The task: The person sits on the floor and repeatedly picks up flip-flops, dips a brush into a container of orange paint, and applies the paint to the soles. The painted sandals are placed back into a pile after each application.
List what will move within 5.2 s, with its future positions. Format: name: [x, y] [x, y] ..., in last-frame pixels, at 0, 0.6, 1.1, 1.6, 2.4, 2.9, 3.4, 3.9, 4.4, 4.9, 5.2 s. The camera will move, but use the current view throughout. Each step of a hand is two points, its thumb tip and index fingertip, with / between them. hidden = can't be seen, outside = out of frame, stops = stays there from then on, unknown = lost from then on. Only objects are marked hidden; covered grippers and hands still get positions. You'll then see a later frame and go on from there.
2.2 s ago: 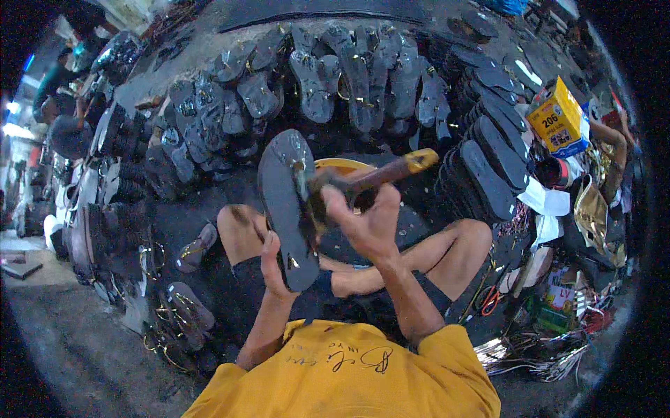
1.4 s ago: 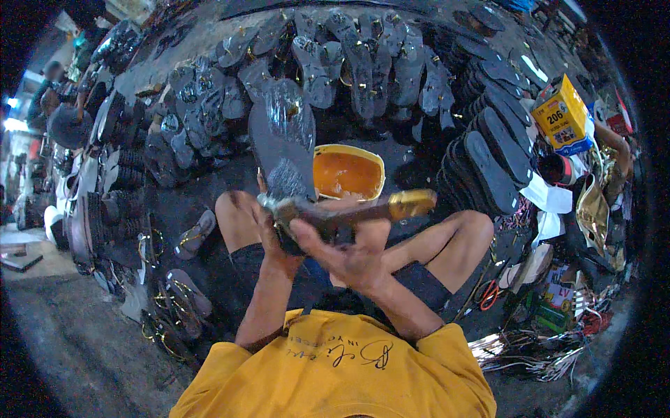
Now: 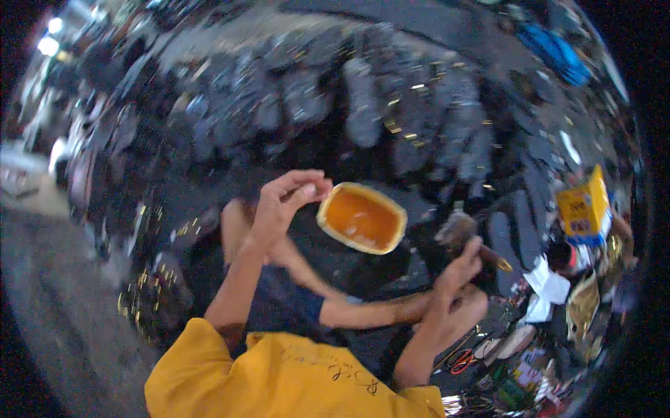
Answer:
wide wooden brush with yellow tip: [471, 242] [395, 223] [411, 252] [429, 258] [431, 190] [378, 270] [426, 248] [466, 247] [478, 242] [401, 223] [423, 227]
dark flip-flop with gold straps: [193, 230] [175, 208] [256, 252] [283, 223] [328, 254] [310, 196] [312, 186] [436, 42] [439, 65] stops
dark flip-flop with gold straps: [171, 280] [171, 280] [171, 280] [171, 280] [171, 280] [171, 280] [171, 280] [171, 280] [171, 280] [172, 272] [176, 247]
left hand: [314, 183]/[319, 169] [190, 212]/[171, 196] [231, 273]/[217, 260] [269, 258]/[267, 240] [303, 275]/[310, 251] [274, 227]/[311, 219] [305, 220]/[308, 196] [429, 25]/[440, 30] [336, 243]/[347, 239] [184, 276]/[179, 279] [182, 261]/[179, 258]
right hand: [475, 238]/[469, 242] [389, 226]/[400, 224] [416, 243]/[424, 243] [433, 250]/[440, 245] [407, 181]/[411, 180] [330, 270]/[346, 259] [356, 249]/[388, 240] [460, 239]/[459, 242] [466, 242]/[468, 246] [397, 228]/[406, 224] [417, 224]/[426, 222]

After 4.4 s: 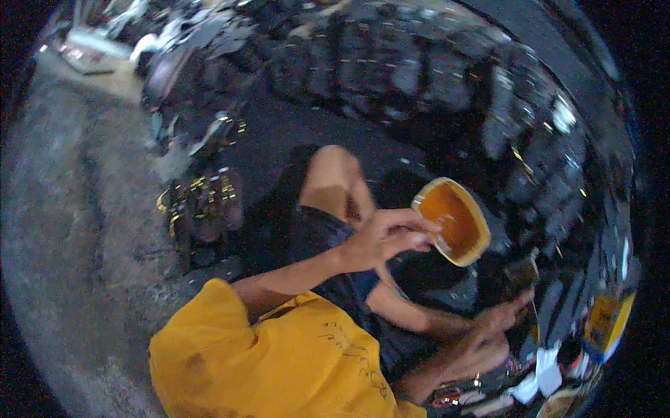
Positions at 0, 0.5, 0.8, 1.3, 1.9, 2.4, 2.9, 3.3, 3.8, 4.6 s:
wide wooden brush with yellow tip: [527, 293] [478, 243] [496, 256] [517, 284] [488, 252] [473, 267] [512, 266] [505, 298] [501, 285] [474, 234]
dark flip-flop with gold straps: [227, 201] [225, 199] [244, 177] [365, 211] [405, 227] [421, 181] [423, 188] outside [385, 8] hidden
left hand: [421, 237]/[431, 237] [237, 206]/[230, 208] [245, 192]/[243, 188] [331, 222]/[352, 219] [358, 235]/[399, 232] [367, 200]/[401, 216] [380, 200]/[418, 193] outside [379, 11]/[375, 8] [205, 198]/[192, 186]
right hand: [518, 287]/[516, 292] [473, 245]/[482, 246] [493, 251]/[499, 252] [510, 280]/[518, 281] [469, 241]/[480, 239] [420, 253]/[443, 252] [496, 247]/[505, 243] [498, 285]/[503, 290] [494, 272]/[498, 284] [470, 234]/[479, 237]

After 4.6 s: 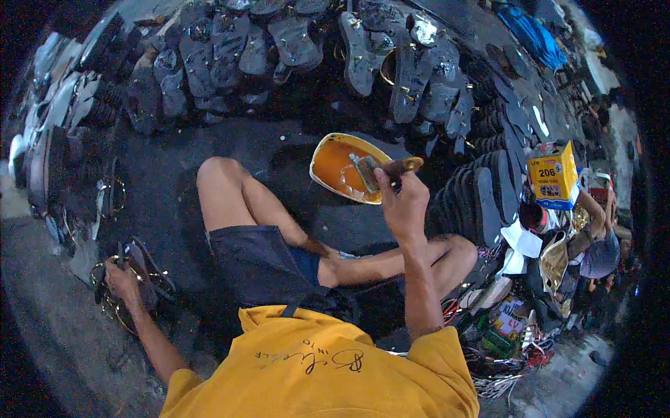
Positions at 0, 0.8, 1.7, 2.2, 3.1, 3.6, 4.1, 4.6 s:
wide wooden brush with yellow tip: [384, 170] [395, 207] [402, 181] [383, 212] [460, 200] [441, 205] [391, 179] [421, 205]
dark flip-flop with gold straps: [122, 270] [234, 206] [318, 181] [311, 142] outside hidden hidden hidden
dark flip-flop with gold straps: hidden hidden hidden hidden hidden hidden [138, 264] [206, 209]
left hand: [124, 262]/[108, 257] [240, 242]/[225, 219] [290, 213]/[315, 187] [276, 178]/[315, 169] outside [338, 62]/[347, 50] [180, 257]/[155, 250] [198, 243]/[172, 218]
right hand: [381, 173]/[390, 171] [404, 199]/[404, 202] [390, 166]/[398, 163] [337, 221]/[364, 205] [448, 192]/[449, 193] [439, 195]/[434, 195] [386, 183]/[395, 178] [419, 195]/[420, 196]

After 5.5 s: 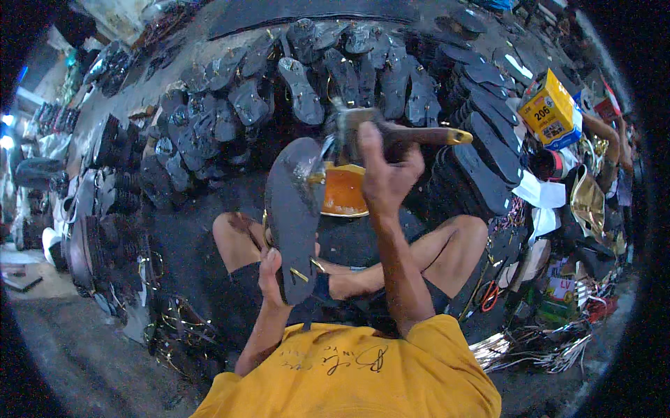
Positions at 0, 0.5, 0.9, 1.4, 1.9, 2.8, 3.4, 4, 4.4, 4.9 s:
wide wooden brush with yellow tip: [389, 135] [382, 165] [372, 182] [364, 175] [347, 235] [440, 207] [433, 175] [358, 186] [391, 212] [332, 148]
dark flip-flop with gold straps: [294, 219] [289, 201] [268, 170] [280, 166] [231, 154] [222, 45] [219, 63] hidden hidden hidden
dark flip-flop with gold straps: hidden hidden hidden hidden hidden hidden [174, 313] [184, 302] [243, 245] [291, 221]
left hand: [266, 239]/[295, 219] [260, 218]/[285, 198] [251, 202]/[275, 179] [254, 201]/[279, 176] [192, 177]/[203, 161] [202, 55]/[206, 55] [215, 236]/[209, 228] [201, 315]/[195, 318] [253, 276]/[243, 254] [283, 242]/[297, 227]
right hand: [350, 139]/[358, 138] [365, 158]/[372, 159] [327, 189]/[340, 176] [308, 207]/[326, 186] [340, 222]/[353, 209] [420, 197]/[431, 204] [429, 188]/[438, 167] [364, 182]/[369, 175] [399, 201]/[404, 198] [327, 148]/[339, 138]

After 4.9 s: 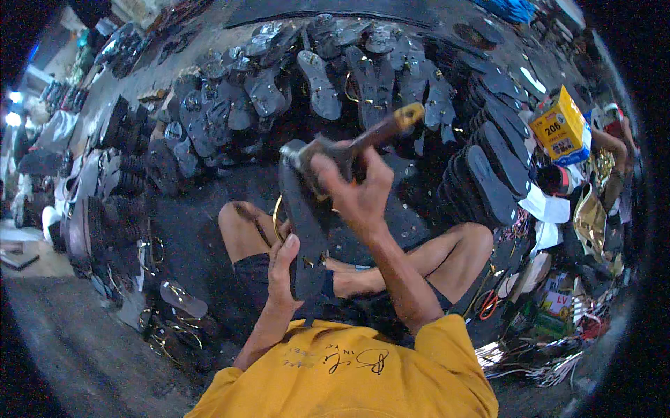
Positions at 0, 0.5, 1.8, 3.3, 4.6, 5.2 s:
wide wooden brush with yellow tip: [349, 149] [367, 155] [424, 198] [413, 166] [446, 188] [410, 133]
dark flip-flop with gold straps: [303, 219] [299, 214] [109, 123] hidden hidden hidden
dark flip-flop with gold straps: [183, 299] [183, 299] hidden [183, 310] [283, 218] [312, 214]
left hand: [290, 240]/[305, 226] [284, 237]/[301, 218] [99, 131]/[104, 116] [203, 303]/[177, 307] [273, 252]/[268, 231] [295, 233]/[310, 211]
right hand: [343, 148]/[356, 140] [335, 167]/[349, 160] [396, 200]/[411, 197] [405, 167]/[417, 162] [439, 210]/[455, 183] [360, 142]/[374, 134]

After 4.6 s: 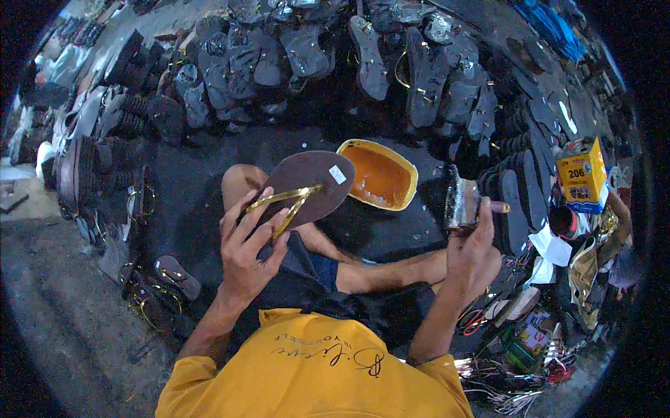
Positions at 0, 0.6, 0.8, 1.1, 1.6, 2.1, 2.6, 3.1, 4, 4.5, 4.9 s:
wide wooden brush with yellow tip: [473, 205] [471, 147] [432, 170] [402, 202] [412, 208] [428, 218] [443, 208] [460, 187] [448, 204] [447, 163] [416, 167]
dark flip-flop with gold straps: [296, 194] [340, 203] [342, 199] [319, 156] [312, 148] [183, 57] [246, 1] hidden hidden hidden hidden
dark flip-flop with gold straps: [178, 277] [178, 277] [178, 277] [178, 277] [178, 277] [178, 277] [178, 277] [169, 277] [251, 201] [311, 198] [330, 203]
left hand: [283, 235]/[283, 211] [317, 222]/[336, 198] [320, 221]/[334, 194] [280, 180]/[313, 160] [289, 182]/[315, 166] [162, 79]/[196, 55] [234, 5]/[248, 5] [190, 272]/[165, 277] [247, 235]/[231, 208] [282, 221]/[310, 205] [292, 236]/[320, 207]
right hand: [460, 224]/[483, 203] [420, 141]/[433, 135] [407, 157]/[419, 153] [373, 196]/[393, 182] [343, 222]/[376, 208] [401, 218]/[414, 209] [435, 204]/[443, 210] [454, 190]/[465, 190] [452, 198]/[453, 195] [422, 154]/[430, 147] [390, 157]/[400, 153]

